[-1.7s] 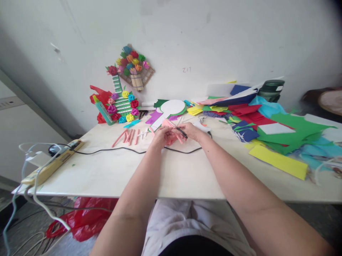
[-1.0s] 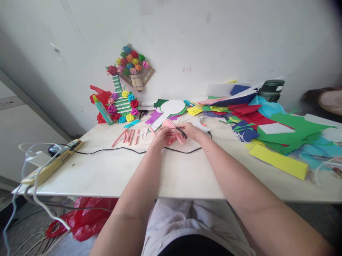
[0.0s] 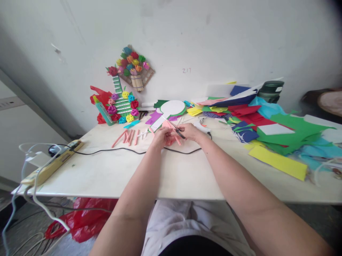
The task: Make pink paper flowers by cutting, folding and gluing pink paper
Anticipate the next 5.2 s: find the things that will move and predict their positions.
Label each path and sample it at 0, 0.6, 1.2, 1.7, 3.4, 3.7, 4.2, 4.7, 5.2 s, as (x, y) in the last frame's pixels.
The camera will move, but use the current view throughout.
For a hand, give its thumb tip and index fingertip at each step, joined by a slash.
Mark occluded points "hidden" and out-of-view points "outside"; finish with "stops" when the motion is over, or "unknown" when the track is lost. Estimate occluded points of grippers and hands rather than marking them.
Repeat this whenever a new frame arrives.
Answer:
rolled pink paper strip: (174, 132) (174, 133) (174, 133) (167, 129) hidden (174, 132) (178, 132) stops
black-handled scissors: (177, 130) (176, 131) (176, 130) (183, 123) (184, 132) stops
right hand: (173, 133)/(176, 134) (176, 133)/(176, 131) (175, 132)/(176, 131) (180, 125)/(183, 125) (184, 126)/(185, 129) (177, 122)/(177, 128) (177, 122)/(180, 125) (179, 120)/(179, 124) (182, 119)/(182, 122)

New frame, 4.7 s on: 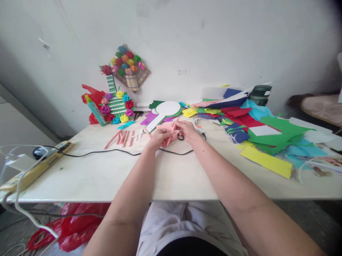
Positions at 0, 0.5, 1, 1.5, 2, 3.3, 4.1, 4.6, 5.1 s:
rolled pink paper strip: (172, 133) (172, 132) (171, 132) (171, 133) (172, 133) (171, 132) (166, 128) stops
white corded hot glue gun: (197, 127) (197, 127) (197, 127) (197, 127) (197, 127) (197, 127) (193, 126) (191, 120) (186, 122)
left hand: (175, 133)/(173, 135) (174, 133)/(173, 136) (172, 131)/(170, 136) (173, 132)/(169, 137) (174, 133)/(173, 134) (172, 132)/(172, 132) (166, 127)/(166, 127) stops
right hand: (175, 121)/(174, 125) (177, 120)/(178, 123) (178, 120)/(178, 123) (177, 120)/(178, 123) (175, 121)/(176, 126) (179, 119)/(178, 125) (195, 132)/(197, 126) (190, 124)/(192, 122) (182, 123)/(184, 127)

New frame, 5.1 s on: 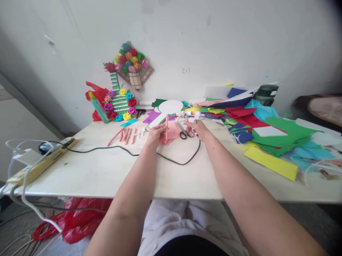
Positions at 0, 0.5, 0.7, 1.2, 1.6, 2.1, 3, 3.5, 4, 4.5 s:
right hand: (184, 122)/(186, 126) (183, 125)/(183, 129) (180, 127)/(182, 132) (183, 125)/(183, 128) (180, 126)/(181, 131) (180, 125)/(183, 131) stops

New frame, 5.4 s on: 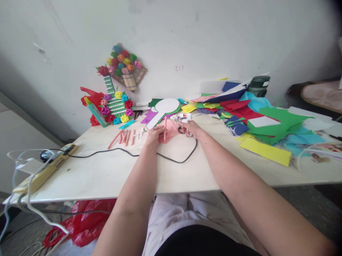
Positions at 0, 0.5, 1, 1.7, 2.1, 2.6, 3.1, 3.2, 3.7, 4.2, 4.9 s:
left hand: (167, 128)/(165, 127) (167, 128)/(165, 128) (160, 124)/(161, 124) (161, 125)/(162, 123) (162, 126)/(163, 124) (166, 128)/(166, 127) (164, 126)/(165, 125) (165, 126)/(165, 125) (165, 126)/(166, 124) (163, 126)/(164, 122) (166, 128)/(168, 124)
right hand: (177, 122)/(183, 129) (178, 121)/(183, 127) (180, 119)/(181, 127) (180, 120)/(181, 128) (180, 120)/(181, 129) (182, 117)/(181, 126) (184, 114)/(182, 124) (184, 114)/(182, 124) (182, 116)/(180, 125) stops

